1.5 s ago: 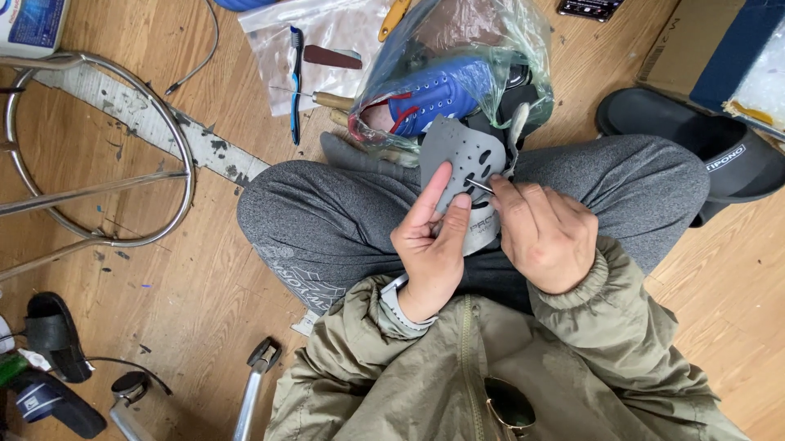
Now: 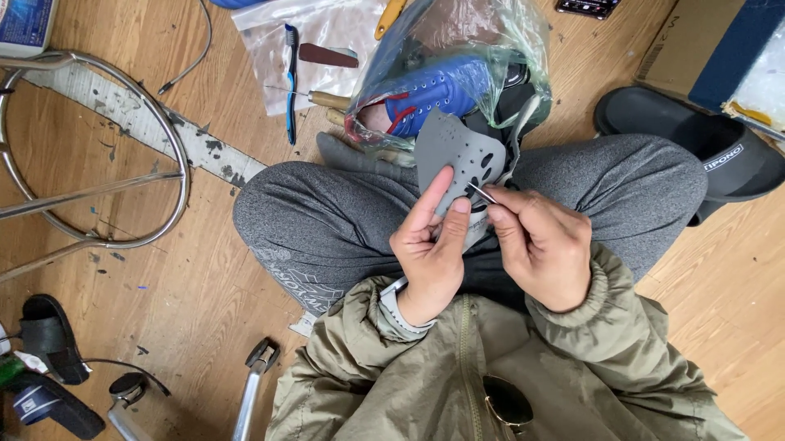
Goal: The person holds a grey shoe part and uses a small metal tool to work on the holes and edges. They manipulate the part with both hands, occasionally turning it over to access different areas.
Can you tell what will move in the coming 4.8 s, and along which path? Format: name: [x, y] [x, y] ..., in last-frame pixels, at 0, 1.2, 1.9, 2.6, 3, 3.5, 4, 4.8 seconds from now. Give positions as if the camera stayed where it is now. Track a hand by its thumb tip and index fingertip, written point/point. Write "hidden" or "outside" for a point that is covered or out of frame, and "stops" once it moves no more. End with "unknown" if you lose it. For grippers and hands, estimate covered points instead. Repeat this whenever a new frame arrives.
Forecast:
grey perforated shoe part with black lace: [464, 169] [456, 180] [460, 185] [465, 189] [464, 189] [463, 187] stops
small metal tweezers: [485, 195] [468, 194] [483, 202] [489, 208] [488, 207] [488, 208] [486, 208] [489, 200]
left hand: [464, 210]/[448, 173] [454, 213]/[442, 180] [458, 223]/[453, 184] stops
right hand: [494, 205]/[483, 190] [504, 197]/[473, 175] [502, 205]/[499, 194] [513, 199]/[501, 193] [498, 206]/[501, 193] [496, 206]/[499, 193] [495, 203]/[497, 194] [501, 203]/[501, 192]

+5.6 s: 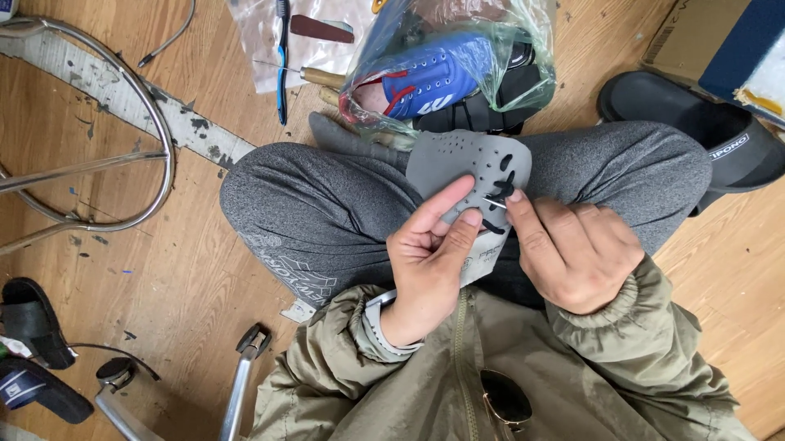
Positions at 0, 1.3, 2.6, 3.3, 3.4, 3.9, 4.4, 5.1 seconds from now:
right hand: [528, 200]/[517, 188] [523, 212]/[509, 196] [523, 210]/[511, 194] [516, 210]/[507, 198] [514, 213]/[509, 201] [520, 208]/[511, 201] [516, 208]/[508, 199] [511, 210]/[510, 198]

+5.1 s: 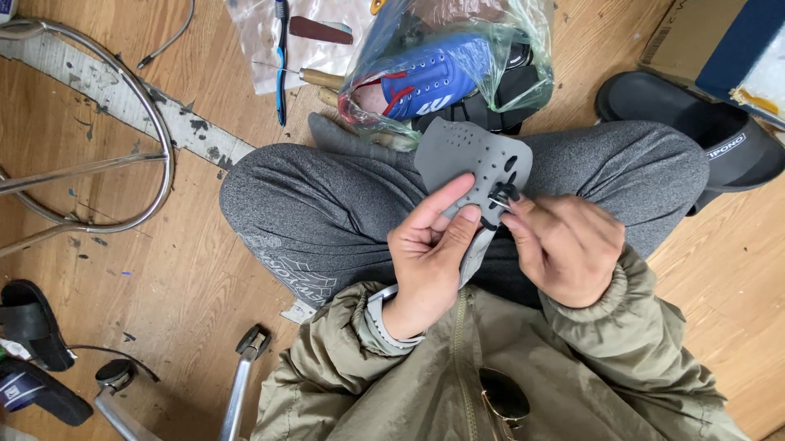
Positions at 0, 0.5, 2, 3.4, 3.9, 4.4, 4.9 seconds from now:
grey perforated shoe part with black lace: [476, 172] [477, 172] [479, 166] [522, 87] [493, 111] [485, 119] [480, 117]
small metal tweezers: [504, 205] [505, 206] [507, 195] [550, 92] [564, 82] [545, 92] [532, 92]
left hand: [471, 217]/[462, 185] [473, 217]/[463, 184] [469, 206]/[460, 172] [522, 112]/[509, 121] [494, 100]/[503, 102] [490, 103]/[498, 108] [494, 99]/[492, 111]
right hand: [511, 210]/[510, 199] [514, 208]/[511, 199] [514, 207]/[511, 194] [564, 104]/[569, 88] [581, 100]/[584, 73] [562, 97]/[563, 71] [559, 86]/[550, 75]

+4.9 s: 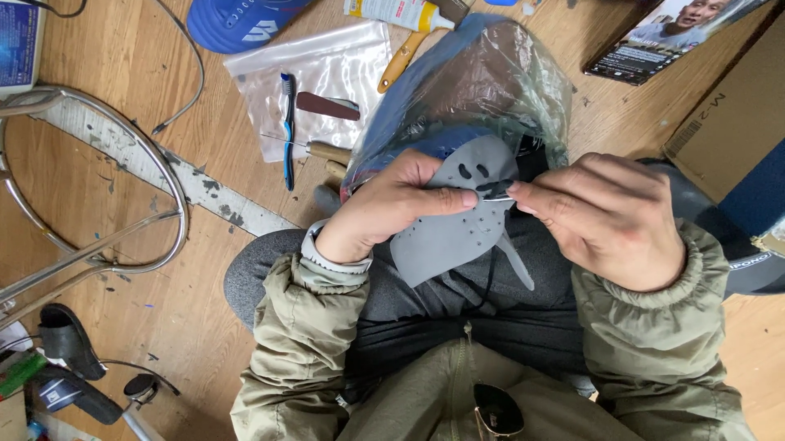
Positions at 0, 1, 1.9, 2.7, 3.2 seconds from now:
grey perforated shoe part with black lace: [457, 216] [445, 222] [453, 194] [435, 225] [435, 224]
small metal tweezers: [503, 200] [496, 205] [489, 194] [492, 204] [487, 202]
left hand: [469, 203]/[470, 209] [459, 208]/[446, 222] [458, 207]/[439, 226] stops
right hand: [526, 195]/[517, 189] [515, 209]/[503, 194] [497, 200]/[499, 185] [514, 203]/[494, 194] [514, 203]/[495, 194]

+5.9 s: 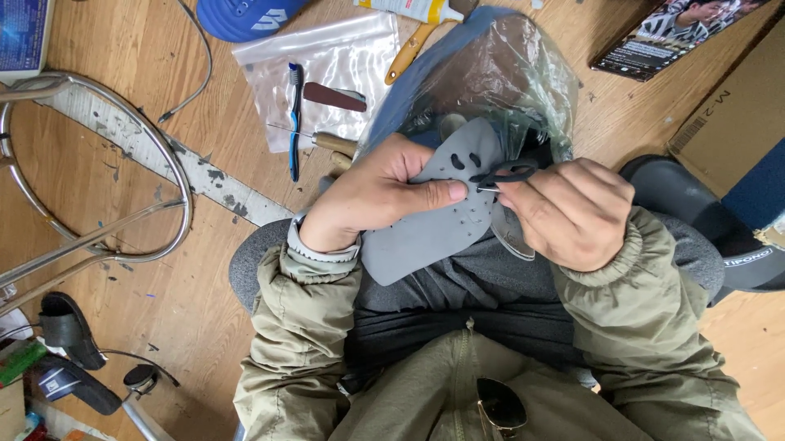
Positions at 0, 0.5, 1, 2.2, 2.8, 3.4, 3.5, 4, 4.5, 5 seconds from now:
grey perforated shoe part with black lace: [439, 211] [433, 189] [440, 186] [438, 198] [438, 200] [437, 199] [437, 201] [438, 202] [437, 203] [429, 172]
small metal tweezers: [492, 190] [537, 141] [523, 175] [499, 175] [496, 174] [492, 172] [494, 175] [495, 178] [490, 177] [624, 91]
left hand: [461, 193]/[442, 212] [452, 163]/[441, 184] [456, 157]/[442, 178] [459, 173]/[449, 190] [463, 174]/[453, 191] [464, 176]/[454, 192] [465, 178]/[454, 195] [465, 184]/[455, 200] [465, 182]/[456, 199] [442, 143]/[438, 157]
right hand: [510, 191]/[499, 183] [539, 153]/[525, 139] [536, 175]/[510, 158] [514, 179]/[506, 169] [519, 172]/[496, 170] [511, 174]/[498, 167] [513, 175]/[497, 172] [511, 179]/[499, 173] [511, 180]/[495, 173] [607, 100]/[635, 75]

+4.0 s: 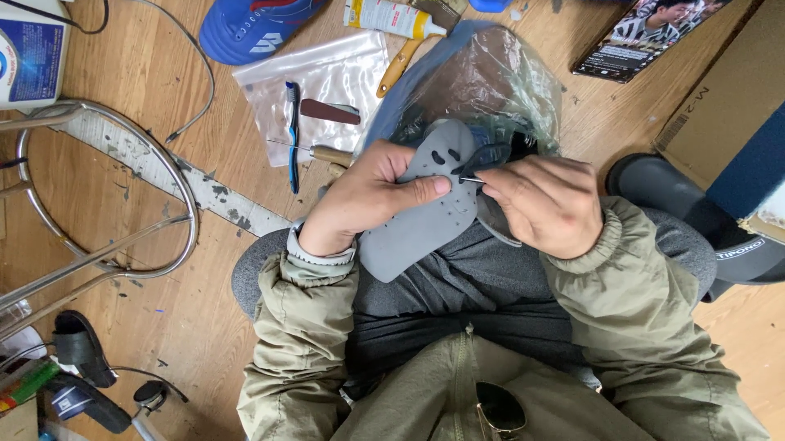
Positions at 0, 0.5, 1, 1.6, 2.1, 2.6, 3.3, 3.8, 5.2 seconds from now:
grey perforated shoe part with black lace: [422, 206] [422, 206] [416, 178] [418, 186] [419, 190] [422, 187] [435, 186] [436, 184] [442, 188]
small metal tweezers: [475, 180] [470, 179] [603, 95] [618, 73] [543, 120] [503, 144] [498, 152] [485, 146] [471, 208]
left hand: [446, 187]/[439, 203] [447, 186]/[440, 202] [426, 150]/[424, 164] [425, 156]/[428, 162] [429, 155]/[422, 172] [433, 150]/[422, 176] [443, 161]/[429, 184] [446, 161]/[432, 185] [448, 172]/[431, 196]
right hand: [490, 181]/[479, 176] [490, 181]/[475, 176] [587, 104]/[612, 79] [607, 91]/[660, 62] [545, 130]/[579, 89] [512, 150]/[497, 129] [503, 166]/[481, 143] [492, 155]/[476, 140] [481, 212]/[461, 216]

